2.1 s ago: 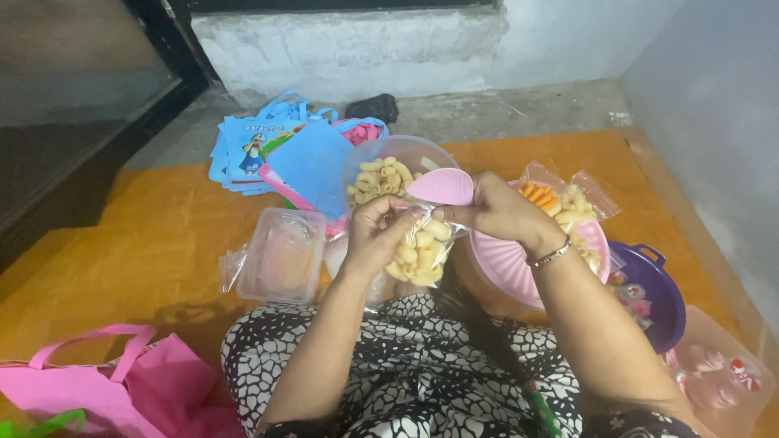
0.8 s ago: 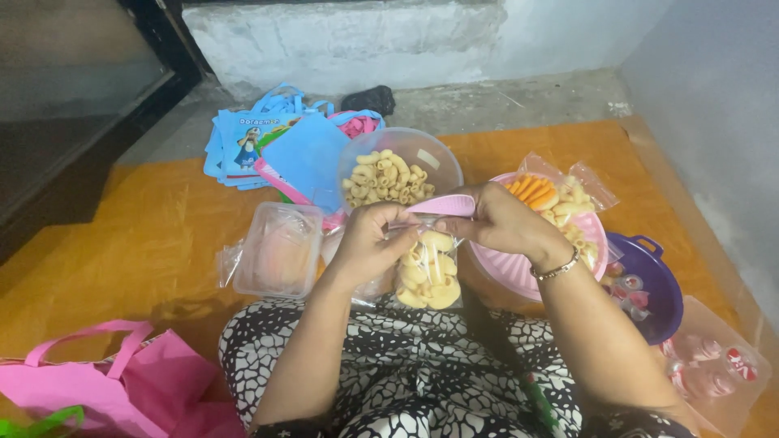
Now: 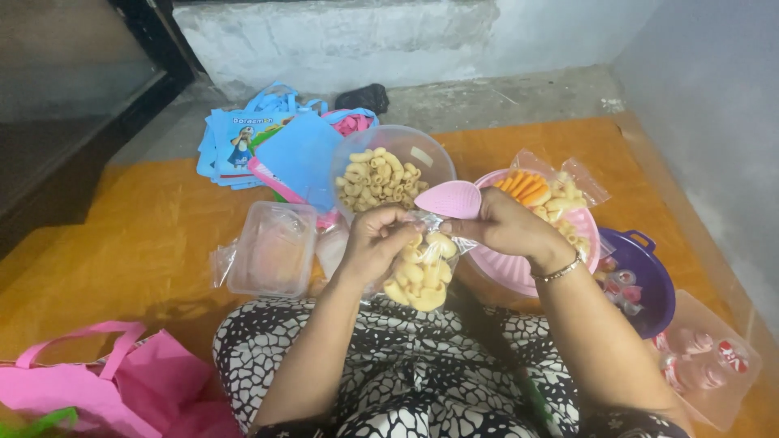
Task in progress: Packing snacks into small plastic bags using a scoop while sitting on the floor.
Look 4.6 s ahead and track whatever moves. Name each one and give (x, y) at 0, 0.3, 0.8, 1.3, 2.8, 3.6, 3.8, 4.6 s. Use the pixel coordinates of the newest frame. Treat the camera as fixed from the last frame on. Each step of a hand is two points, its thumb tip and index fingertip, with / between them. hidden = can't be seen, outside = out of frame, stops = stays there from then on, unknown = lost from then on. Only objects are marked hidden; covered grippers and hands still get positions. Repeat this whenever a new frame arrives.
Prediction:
pink plastic scoop: (453, 200) (447, 211) (452, 225) (467, 226) (473, 269) (706, 268) (688, 272) (550, 303)
small bag of macaroni snacks: (421, 269) (424, 271) (437, 292) (432, 270) (450, 306) (595, 243) (586, 249) (542, 240)
left hand: (422, 223)/(420, 219) (430, 234)/(429, 233) (447, 238)/(443, 242) (417, 218)/(411, 229) (450, 251)/(447, 263) (429, 252)/(428, 229) (438, 263)/(439, 247) (315, 224)/(317, 217)
right hand: (438, 231)/(438, 229) (440, 245)/(445, 240) (439, 259)/(441, 252) (455, 265)/(453, 256) (468, 293)/(462, 285) (631, 267)/(638, 266) (619, 278)/(625, 275) (519, 315)/(532, 287)

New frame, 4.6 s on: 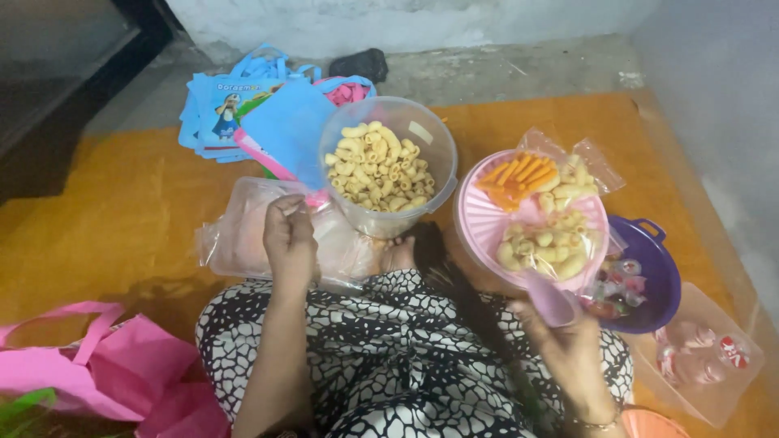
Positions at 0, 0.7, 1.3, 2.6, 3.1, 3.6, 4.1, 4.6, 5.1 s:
pink plastic scoop: (551, 302) (464, 316) (533, 320) (664, 227) (450, 194) (446, 181) (416, 229) (393, 227) (397, 237)
round pink lid: (531, 219) (531, 219) (531, 219) (534, 193) (381, 163) (392, 149) stops
clear tub of macaroni snacks: (387, 165) (396, 162) (396, 160) (379, 211) stops
left hand: (300, 209)/(302, 201) (337, 172)/(335, 159) (346, 168)/(307, 145) (464, 205)/(450, 201) (318, 167)/(313, 157) (334, 155)/(327, 150) (342, 169)/(325, 168) (334, 171)/(334, 183) (330, 152)/(323, 170)
right hand: (517, 313)/(533, 282) (449, 341)/(447, 328) (510, 338)/(503, 298) (613, 236)/(608, 250) (428, 214)/(433, 222) (430, 195)/(438, 189) (418, 237)/(425, 230) (422, 232)/(417, 211) (413, 247)/(411, 216)

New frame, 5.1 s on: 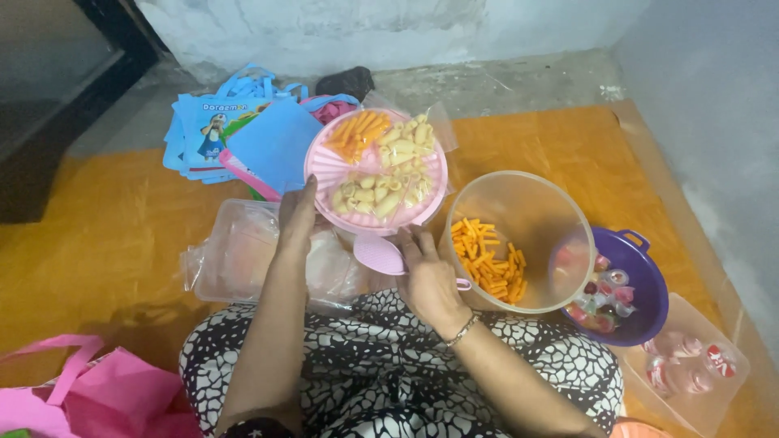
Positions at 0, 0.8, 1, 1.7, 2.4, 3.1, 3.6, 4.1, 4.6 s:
pink plastic scoop: (383, 257) (454, 125) (447, 127) (438, 121) (437, 115) (521, 88) (549, 238) (540, 333) (483, 350)
round pink lid: (376, 168) (378, 177) (380, 178) (379, 184) (380, 186) (380, 179) stops
left hand: (315, 172)/(309, 189) (321, 143)/(316, 146) (323, 143)/(319, 148) (320, 154)/(315, 166) (338, 139)/(337, 133) (291, 225)/(290, 211) (346, 301)/(336, 260) (341, 283)/(342, 282) (359, 298)/(354, 272)
right hand: (400, 267)/(397, 235) (444, 157)/(453, 166) (447, 160)/(449, 167) (430, 158)/(444, 161) (426, 150)/(439, 151) (481, 120)/(486, 118) (522, 270)/(508, 260) (518, 362)/(512, 352) (490, 383)/(492, 365)

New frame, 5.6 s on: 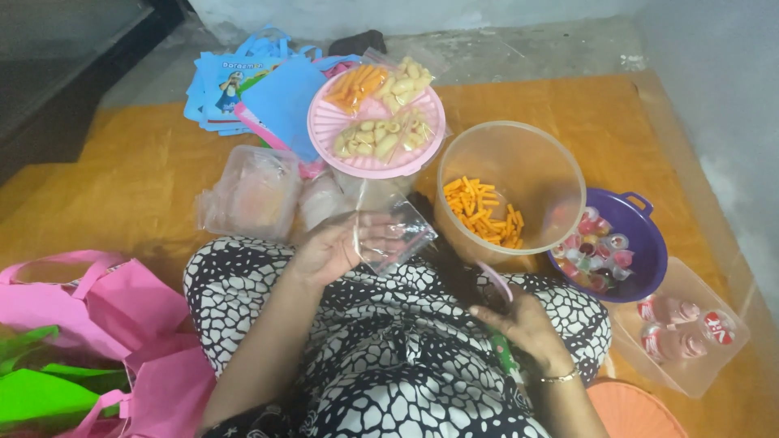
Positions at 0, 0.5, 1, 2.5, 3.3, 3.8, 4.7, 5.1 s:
pink plastic scoop: (497, 282) (555, 264) (586, 271) (544, 275) (490, 269) (457, 279) (471, 245) (493, 234)
small clear plastic bag: (392, 231) (460, 260) (473, 284) (471, 303) (452, 288) (447, 278) (437, 260) (436, 251)
left hand: (357, 216)/(395, 220) (392, 226)/(461, 237) (432, 254)/(436, 262) (482, 278)/(472, 290) (469, 293)/(460, 254) (452, 287)/(451, 254) (432, 278)/(435, 273) (419, 269)/(420, 256)
right hand: (470, 312)/(478, 263) (490, 276)/(492, 271) (518, 277)/(522, 278) (493, 291)/(509, 290) (491, 291)/(479, 263) (438, 300)/(439, 257) (459, 253)/(459, 256) (471, 245)/(471, 255)

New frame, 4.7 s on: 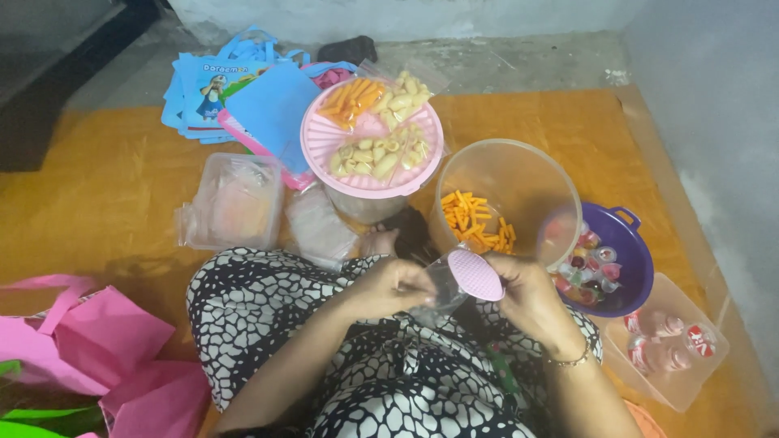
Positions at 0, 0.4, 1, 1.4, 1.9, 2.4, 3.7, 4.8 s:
pink plastic scoop: (477, 276) (497, 263) (476, 263) (511, 282) (451, 314) (485, 336) (517, 216) (458, 240)
small clear plastic bag: (441, 290) (438, 278) (435, 263) (427, 277) (387, 258) (375, 261) (410, 276) (394, 275)
left hand: (435, 308)/(438, 302) (420, 296)/(419, 281) (438, 316)/(420, 221) (446, 292)/(427, 256) (406, 271)/(393, 248) (399, 274)/(384, 246) (428, 287)/(424, 266) (409, 290)/(402, 263)
right hand: (465, 284)/(465, 287) (475, 274)/(475, 284) (470, 277)/(467, 275) (474, 296)/(478, 264) (461, 329)/(476, 328) (495, 348)/(483, 328) (511, 232)/(524, 203) (468, 250)/(459, 250)

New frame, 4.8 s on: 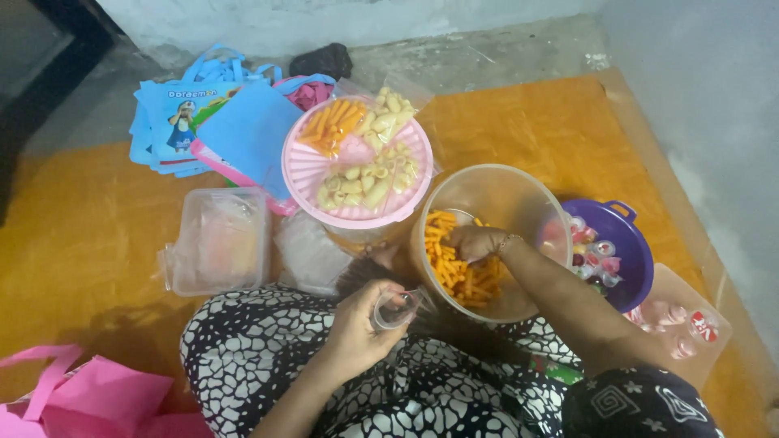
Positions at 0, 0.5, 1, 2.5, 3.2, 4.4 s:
pink plastic scoop: (454, 247) (481, 240) (552, 213) (505, 213) (558, 197) (493, 215)
small clear plastic bag: (396, 309) (410, 302) (486, 224) (475, 223) (537, 210) (448, 224)
left hand: (413, 323)/(403, 296) (429, 317)/(421, 287) (509, 241)/(492, 201) (529, 232)/(499, 194) (517, 257)/(464, 178) (471, 238)/(468, 220)
right hand: (465, 257)/(456, 256) (487, 237)/(482, 241) (560, 205)/(546, 202) (490, 241)/(494, 215) (561, 213)/(561, 206) (506, 204)/(515, 209)

